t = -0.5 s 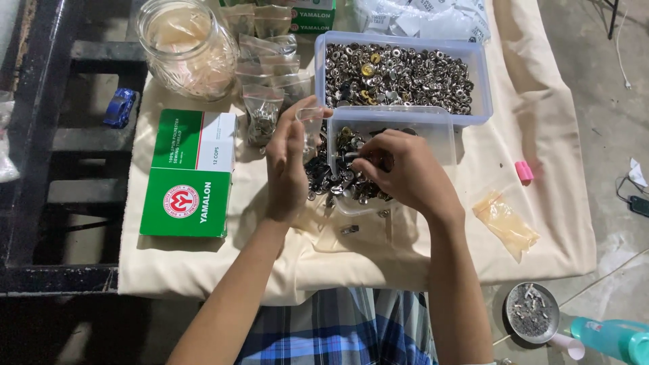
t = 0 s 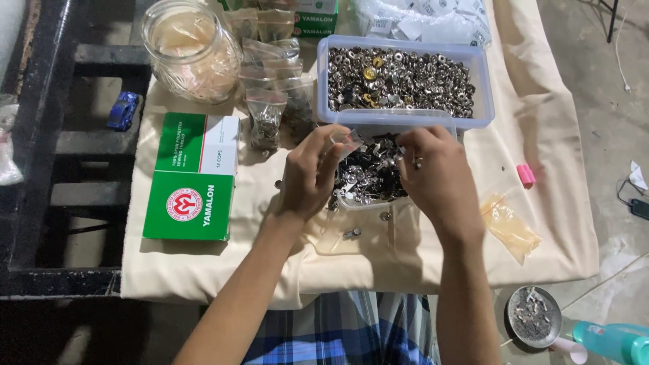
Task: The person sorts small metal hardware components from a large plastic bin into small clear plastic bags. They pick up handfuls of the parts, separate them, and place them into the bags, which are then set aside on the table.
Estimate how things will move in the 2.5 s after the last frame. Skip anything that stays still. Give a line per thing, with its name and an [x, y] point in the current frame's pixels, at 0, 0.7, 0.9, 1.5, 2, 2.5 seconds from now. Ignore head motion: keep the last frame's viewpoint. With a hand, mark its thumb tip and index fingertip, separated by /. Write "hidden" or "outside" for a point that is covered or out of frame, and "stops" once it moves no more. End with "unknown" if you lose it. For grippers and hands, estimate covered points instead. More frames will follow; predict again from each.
small clear plastic tub of dark metal parts: [392, 160] [393, 169] [392, 176] [392, 165] [393, 166] [393, 159]
left hand: [343, 151]/[348, 136] [334, 133]/[339, 139] [332, 131]/[335, 137] [336, 134]/[344, 139] [335, 133]/[341, 136] [342, 141]/[350, 136]
right hand: [404, 155]/[396, 141] [385, 170]/[369, 154] [379, 199]/[365, 157] [380, 170]/[373, 132] [365, 183]/[358, 155] [395, 152]/[382, 137]

